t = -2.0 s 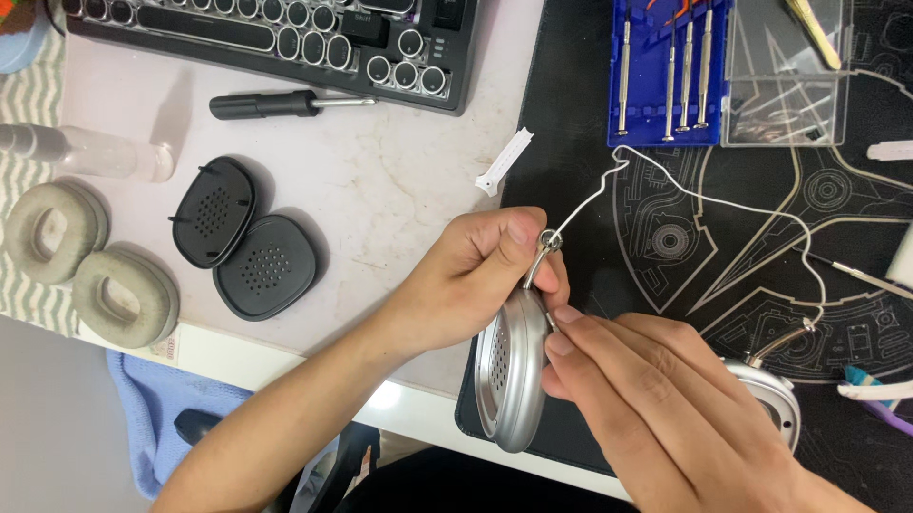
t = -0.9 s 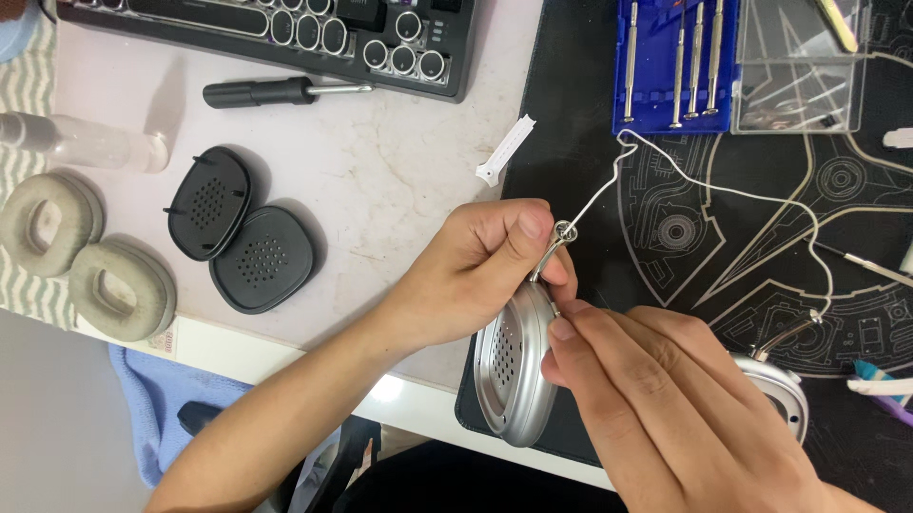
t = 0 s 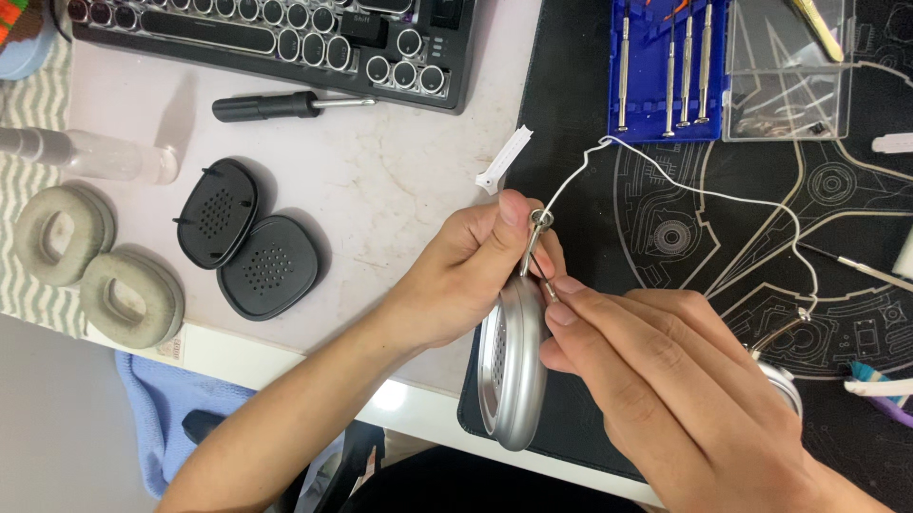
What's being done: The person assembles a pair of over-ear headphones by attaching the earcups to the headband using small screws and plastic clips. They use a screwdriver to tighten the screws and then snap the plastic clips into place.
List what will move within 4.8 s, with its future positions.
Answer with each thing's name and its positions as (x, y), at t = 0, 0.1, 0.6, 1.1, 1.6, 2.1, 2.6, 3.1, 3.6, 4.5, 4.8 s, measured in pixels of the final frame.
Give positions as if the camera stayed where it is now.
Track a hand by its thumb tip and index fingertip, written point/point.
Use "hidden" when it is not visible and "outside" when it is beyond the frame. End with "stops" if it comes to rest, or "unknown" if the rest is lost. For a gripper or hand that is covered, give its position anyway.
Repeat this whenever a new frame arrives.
left hand: (516, 202)/(544, 283) (518, 205)/(552, 281) (519, 212)/(544, 285) (524, 217)/(551, 285) (524, 220)/(550, 284) (526, 227)/(550, 288) (525, 223)/(548, 286) (529, 228)/(550, 287) (523, 222)/(547, 286) (523, 218)/(548, 286) (529, 222)/(549, 285)
right hand: (568, 358)/(554, 320) (567, 347)/(555, 321) (566, 357)/(554, 316) (560, 332)/(563, 307) (562, 336)/(564, 310) (557, 328)/(565, 316) (552, 323)/(566, 318) (550, 317)/(564, 311) (560, 330)/(561, 311) stops

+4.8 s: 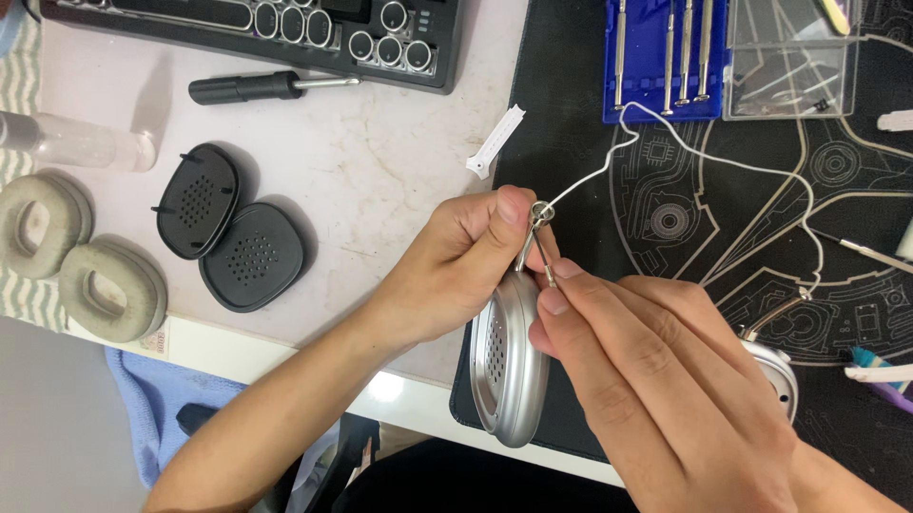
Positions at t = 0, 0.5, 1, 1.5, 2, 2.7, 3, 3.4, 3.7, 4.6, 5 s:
silver headphone earcup: (509, 361) (507, 355) (522, 358) (536, 342) (528, 339) (530, 343) (521, 350) (519, 349) (517, 349) (490, 377) (484, 376)
small silver precision screwdriver: (549, 276) (627, 242) (637, 201) (650, 173) stops
white plastic clip: (896, 121) (896, 121) (896, 121) (896, 121) (896, 121) (745, 226) (630, 224) (597, 222) (599, 227) (614, 246) (614, 254)
left hand: (519, 205)/(540, 271) (516, 185)/(532, 272) (529, 199)/(543, 260) (543, 194)/(566, 255) (550, 209)/(572, 230) (570, 238)/(592, 226) (572, 247)/(592, 225) (576, 253)/(582, 230) (577, 262)/(566, 243) (569, 278)/(532, 280) (569, 284)/(535, 280)
right hand: (550, 313)/(550, 301) (641, 248)/(639, 261) (659, 242)/(645, 232) outside outside (869, 236)/(810, 225) (647, 258)/(643, 233) (662, 245)/(625, 226) (661, 252)/(627, 245) outside outside

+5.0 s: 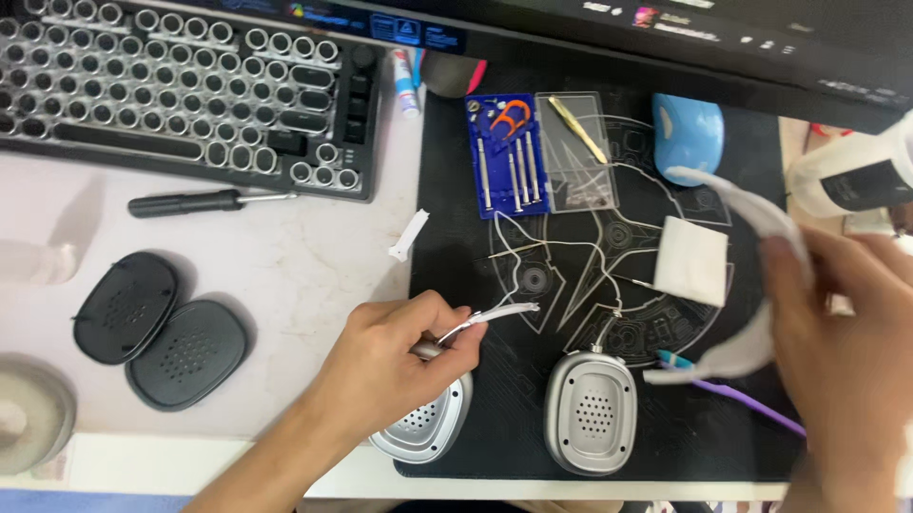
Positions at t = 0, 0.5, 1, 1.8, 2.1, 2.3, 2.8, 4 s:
silver headphone earcup: (424, 413) (400, 412) (389, 449) hidden hidden hidden hidden hidden
white plastic clip: (504, 311) (494, 321) (500, 374) (463, 338) (461, 337) (465, 341) (481, 368) (470, 368)
white mesh headband: (787, 264) (626, 370) (593, 382) (590, 373) (591, 375) (591, 378) (607, 392) (633, 373)
left hand: (476, 331)/(453, 331) (463, 330)/(432, 332) (468, 371)/(421, 387) (429, 345)/(396, 357) (430, 352)/(402, 351) (430, 350)/(406, 354) (438, 371)/(408, 388) (437, 367)/(415, 371)
right hand: (775, 243)/(783, 236) (594, 324)/(572, 282) (551, 304)/(518, 317) (543, 316)/(506, 341) (551, 310)/(522, 344) (560, 322)/(529, 336) (592, 349)/(547, 339) (612, 347)/(563, 311)

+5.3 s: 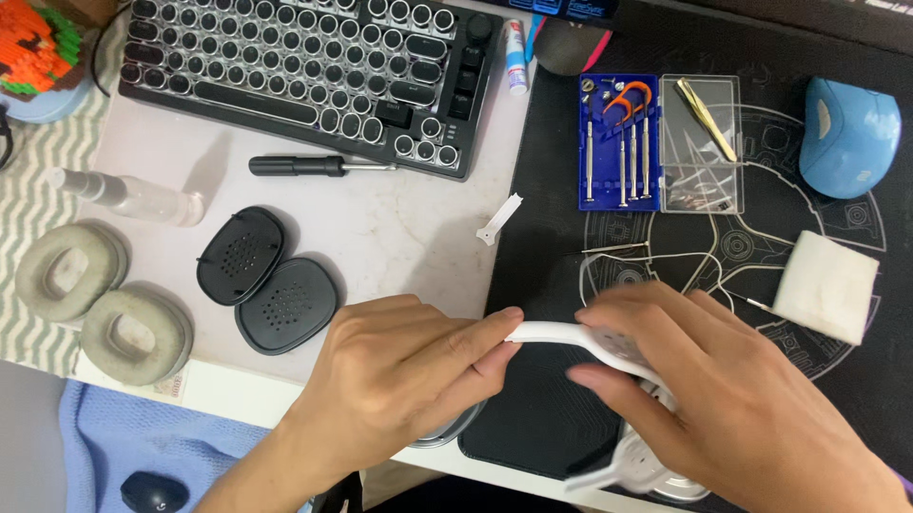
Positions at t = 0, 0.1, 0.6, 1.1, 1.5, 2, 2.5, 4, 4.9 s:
silver headphone earcup: (447, 420) (445, 421) (448, 395) (463, 385) (478, 384) (484, 396) (457, 386) (424, 415) (429, 405)
white mesh headband: (649, 385) (625, 361) (529, 310) (526, 307) (530, 305) (528, 313) (520, 309) (639, 384) (574, 218)
light blue computer mouse: (849, 137) (849, 137) (849, 137) (849, 137) (849, 137) (849, 137) (849, 137) (849, 137) (879, 134)
left hand: (510, 341)/(513, 315) (509, 343)/(513, 313) (509, 332)/(498, 296) (516, 324)/(500, 304) (524, 324)/(516, 293) (524, 319)/(506, 306) (501, 328)/(511, 300) (493, 311)/(523, 290) (456, 288)/(481, 252)
right hand: (584, 381)/(583, 318) (565, 361)/(564, 306) (548, 309)/(545, 297) (551, 305)/(545, 292) (580, 310)/(549, 284) (565, 312)/(557, 329) (540, 313)/(548, 322) (607, 292)/(549, 274) (834, 193)/(841, 141)

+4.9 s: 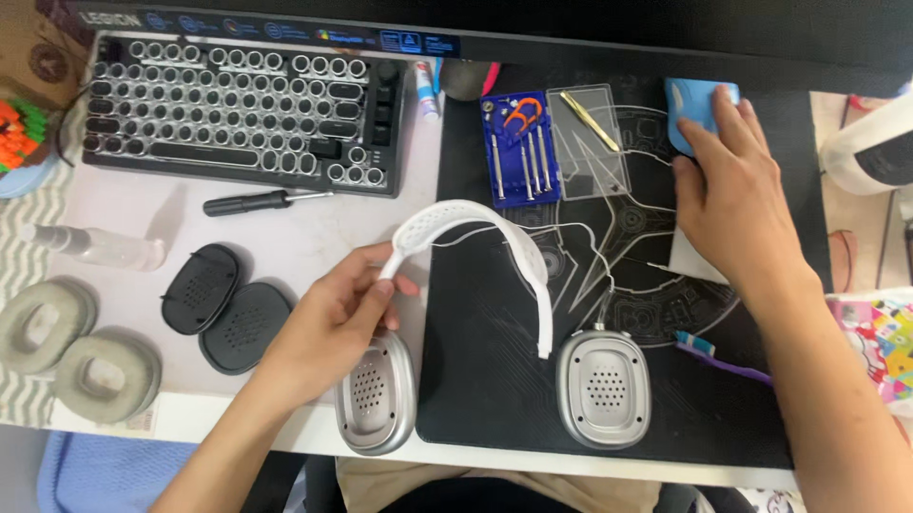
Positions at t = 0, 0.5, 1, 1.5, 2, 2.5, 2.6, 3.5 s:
silver headphone earcup: (375, 392) (398, 383) (381, 389) (380, 391) (373, 387) (409, 373) (416, 381) (418, 393)
silver headphone earcup: (603, 389) (603, 389) (603, 389) (603, 389) (603, 389) (606, 409) stops
white mesh headband: (482, 214) (483, 210) (495, 240) (473, 227) (490, 225) (492, 194) (498, 202) (505, 221)
thin white headphone wire: (549, 227) (549, 227) (549, 227) (546, 245) (533, 257) (518, 274) (522, 259) (556, 263)
left hand: (389, 287)/(409, 254) (388, 285)/(399, 242) (396, 295)/(403, 248) (390, 288)/(378, 240) (488, 232)/(495, 228) (485, 203)/(493, 195) (492, 210)/(502, 192) (485, 232)/(503, 214)
right hand: (683, 164)/(679, 123) (648, 319)/(634, 268) (617, 336)/(610, 280) (603, 331)/(597, 284) (592, 283)/(577, 279) (592, 306)/(590, 301) (596, 294)/(593, 293) (573, 305)/(572, 307)

